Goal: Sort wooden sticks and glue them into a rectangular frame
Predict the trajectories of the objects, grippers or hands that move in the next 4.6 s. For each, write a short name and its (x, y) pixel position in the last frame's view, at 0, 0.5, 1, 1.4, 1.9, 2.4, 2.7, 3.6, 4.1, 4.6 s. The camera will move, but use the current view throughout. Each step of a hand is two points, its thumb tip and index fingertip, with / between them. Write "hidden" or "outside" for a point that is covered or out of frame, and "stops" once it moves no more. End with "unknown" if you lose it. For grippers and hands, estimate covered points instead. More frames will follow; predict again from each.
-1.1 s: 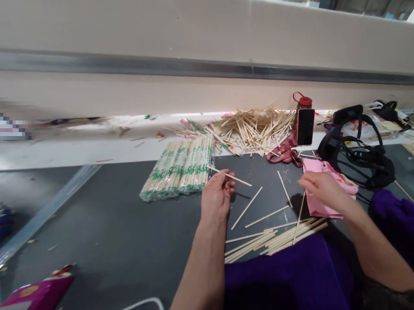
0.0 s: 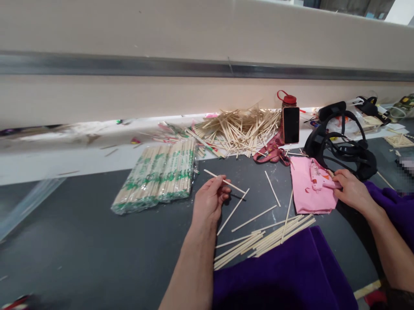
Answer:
pink hot glue gun: (323, 177) (331, 172) (323, 173) (319, 170) (321, 176) (319, 177) (317, 177) (301, 162) (290, 145) (288, 145)
right hand: (337, 188)/(332, 181) (341, 180)/(340, 177) (333, 185)/(328, 183) (328, 177)/(324, 179) (336, 185)/(326, 177) (331, 183)/(324, 181) (319, 182)/(324, 182) (300, 169)/(298, 169) (286, 150)/(287, 151) unknown

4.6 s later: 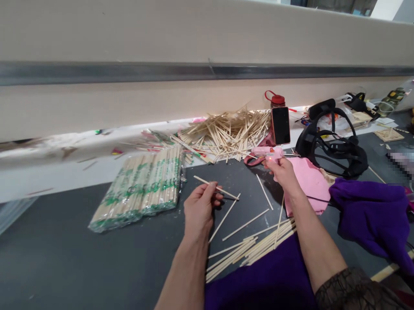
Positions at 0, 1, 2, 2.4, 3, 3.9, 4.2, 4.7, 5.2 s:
wooden stick: (216, 188) (217, 185) (218, 191) (222, 191) (226, 193) stops
pink hot glue gun: (277, 147) (271, 151) (259, 159) (254, 161) stops
left hand: (218, 183)/(217, 186) (217, 182)/(217, 184) (218, 184)/(223, 181) (222, 184)/(227, 182) (227, 185)/(233, 183) stops

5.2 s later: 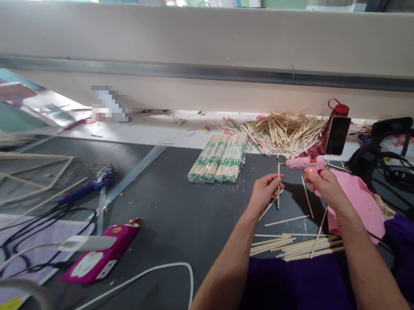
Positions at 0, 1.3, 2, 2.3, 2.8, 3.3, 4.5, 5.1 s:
right hand: (306, 172)/(306, 180) (307, 172)/(308, 180) (308, 173)/(309, 182) (308, 173)/(309, 182) (307, 173)/(310, 182) (308, 172)/(310, 181) (314, 164)/(309, 167) (311, 171)/(308, 167)

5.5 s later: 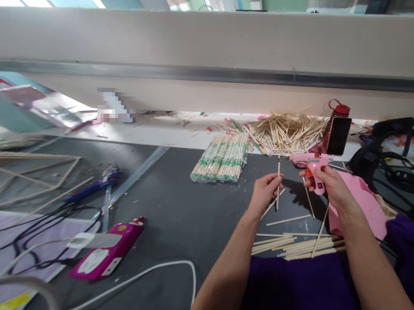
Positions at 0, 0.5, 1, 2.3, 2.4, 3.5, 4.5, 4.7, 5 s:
pink hot glue gun: (312, 163) (307, 164) (308, 164) (310, 165) (310, 165) (352, 188) (355, 198) stops
right hand: (312, 169)/(307, 168) (308, 170)/(305, 173) (308, 169)/(308, 178) (312, 166)/(307, 173) (315, 164)/(307, 171) (350, 192)/(356, 191) (331, 178)/(334, 179) (341, 174)/(341, 175) (348, 175)/(347, 174)

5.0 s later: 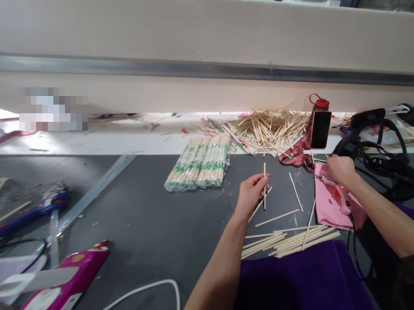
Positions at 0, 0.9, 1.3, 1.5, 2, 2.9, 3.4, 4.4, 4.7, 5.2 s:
wooden stick: (265, 185) (264, 185) (269, 187) (268, 189) (273, 193) (262, 193) (263, 183) (254, 189) (257, 193) (257, 196)
wooden stick: (259, 206) (259, 206) (259, 206) (259, 206) (260, 201) (262, 196) (263, 188) (265, 179) (269, 176) (272, 173)
wooden stick: (296, 192) (296, 192) (296, 192) (296, 192) (296, 192) (290, 191) (293, 194) (301, 196) stops
left hand: (269, 177)/(270, 176) (269, 177)/(269, 176) (273, 180)/(274, 179) (275, 182)/(275, 182) (278, 186)/(282, 187) (266, 190)/(266, 191) (269, 182)/(269, 182) (258, 184)/(258, 189) (259, 189)/(259, 188) (259, 191)/(257, 180)
right hand: (331, 167)/(331, 166) (305, 159)/(305, 157) (274, 171)/(270, 174) (272, 171)/(268, 170) (281, 173)/(275, 176) (290, 183)/(288, 182) (291, 185)/(289, 182) (279, 174)/(276, 173) (281, 170)/(280, 170) (283, 169)/(279, 169)

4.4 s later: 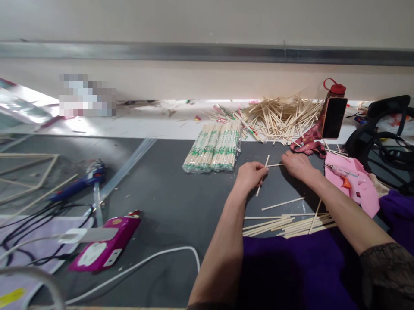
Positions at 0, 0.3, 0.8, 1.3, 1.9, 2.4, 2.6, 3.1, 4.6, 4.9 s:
wooden stick: (263, 174) (266, 179) stops
wooden stick: (274, 165) (278, 162) (280, 160) (281, 160) (283, 160) stops
left hand: (267, 170)/(267, 175) (268, 174)/(268, 173) (268, 176)/(266, 166) unknown
right hand: (288, 161)/(285, 161) (290, 158)/(289, 158) (292, 156)/(288, 157) (294, 156)/(290, 156) (300, 157)/(297, 156) (315, 171)/(311, 166) (313, 174)/(311, 169) (308, 173)/(308, 169) stops

